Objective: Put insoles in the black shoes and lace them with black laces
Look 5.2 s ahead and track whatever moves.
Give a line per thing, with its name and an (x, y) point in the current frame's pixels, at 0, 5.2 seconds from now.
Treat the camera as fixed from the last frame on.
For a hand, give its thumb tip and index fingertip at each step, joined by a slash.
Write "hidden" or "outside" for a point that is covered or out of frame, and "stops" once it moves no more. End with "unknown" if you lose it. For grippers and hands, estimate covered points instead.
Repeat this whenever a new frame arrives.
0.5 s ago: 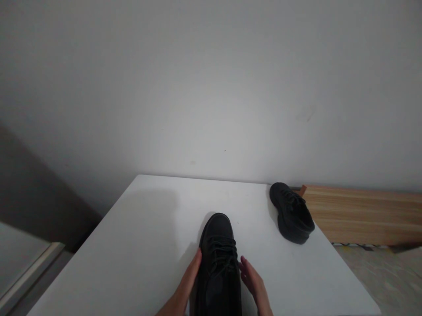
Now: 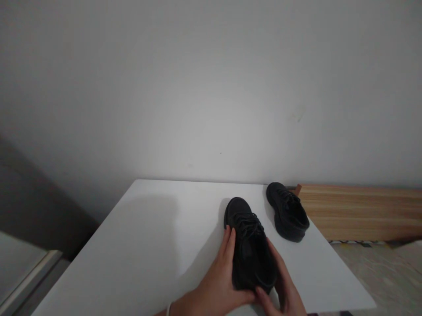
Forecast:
black shoe: (249, 247) (263, 204)
right hand: (259, 282)/(269, 245) (266, 223)/(263, 212)

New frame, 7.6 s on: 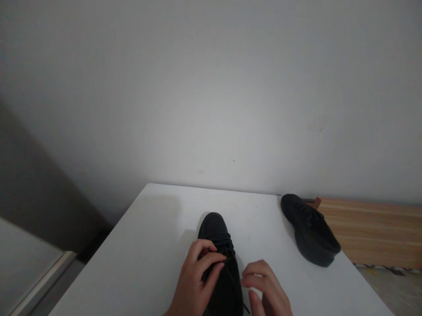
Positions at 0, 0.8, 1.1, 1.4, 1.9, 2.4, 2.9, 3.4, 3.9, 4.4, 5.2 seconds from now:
left hand: (220, 262)/(227, 260) (209, 265)/(209, 272) (190, 257)/(200, 271) (209, 261)/(214, 257) (209, 258)/(213, 261) (206, 257)/(211, 260) (207, 260)/(207, 265) (205, 254)/(207, 258) (209, 254)/(212, 259) (217, 280)/(219, 284) (207, 250)/(211, 254)

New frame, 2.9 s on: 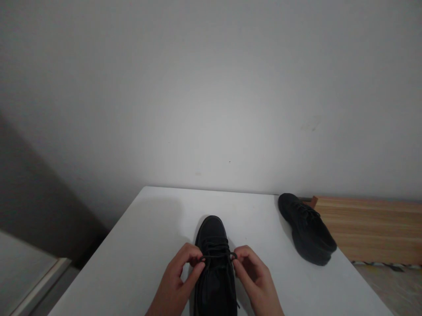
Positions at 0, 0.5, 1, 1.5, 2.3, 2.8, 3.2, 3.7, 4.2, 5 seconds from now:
left hand: (202, 262)/(203, 267) (200, 256)/(203, 260) (204, 256)/(207, 262) (211, 282)/(214, 286) (203, 252)/(206, 257) (202, 251)/(205, 257) (202, 253)/(204, 246) (199, 251)/(198, 258) (198, 249)/(196, 254) (196, 252)/(196, 254)
right hand: (235, 258)/(234, 265) (240, 250)/(237, 258) (240, 250)/(238, 253) (245, 266)/(238, 279) (231, 251)/(229, 255) (235, 248)/(234, 250) (233, 249)/(233, 246) (241, 248)/(239, 254) (245, 247)/(245, 253) (249, 247)/(246, 249)

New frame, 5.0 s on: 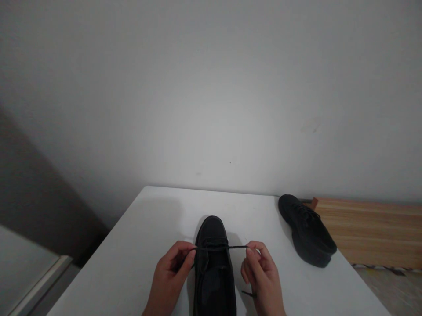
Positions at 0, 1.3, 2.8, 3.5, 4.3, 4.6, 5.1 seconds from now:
left hand: (196, 251)/(196, 253) (202, 246)/(204, 251) (197, 242)/(196, 249) (203, 249)/(199, 254) (203, 250)/(201, 249) (195, 240)/(196, 247) (191, 237)/(194, 244)
right hand: (249, 248)/(245, 250) (230, 244)/(228, 248) (237, 242)/(235, 247) (234, 249)/(230, 250) (234, 249)/(231, 247) (239, 247)/(233, 248) (245, 244)/(238, 248)

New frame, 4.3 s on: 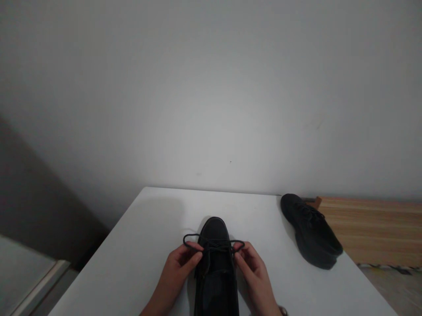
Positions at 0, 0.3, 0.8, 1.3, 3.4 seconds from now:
black shoelace: (216, 246) (216, 245) (217, 246) (218, 250) (224, 259)
left hand: (204, 253)/(201, 252) (195, 243)/(197, 250) (191, 240)/(195, 247) (194, 242)/(197, 249) (207, 270)/(208, 240)
right hand: (236, 252)/(233, 250) (241, 250)/(234, 251) (248, 247)/(240, 251) (254, 243)/(248, 249) (249, 273)/(245, 285)

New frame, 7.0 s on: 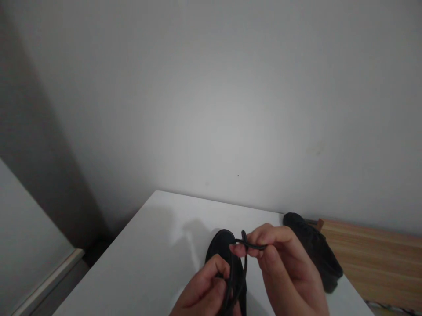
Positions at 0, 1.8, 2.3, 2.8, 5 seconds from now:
black shoe: (224, 268) (225, 277) (227, 276) (224, 272) (227, 277)
black shoelace: (243, 255) (131, 271) stops
right hand: (266, 247)/(257, 248) (231, 241)/(227, 240) (244, 266)/(240, 264) outside unknown

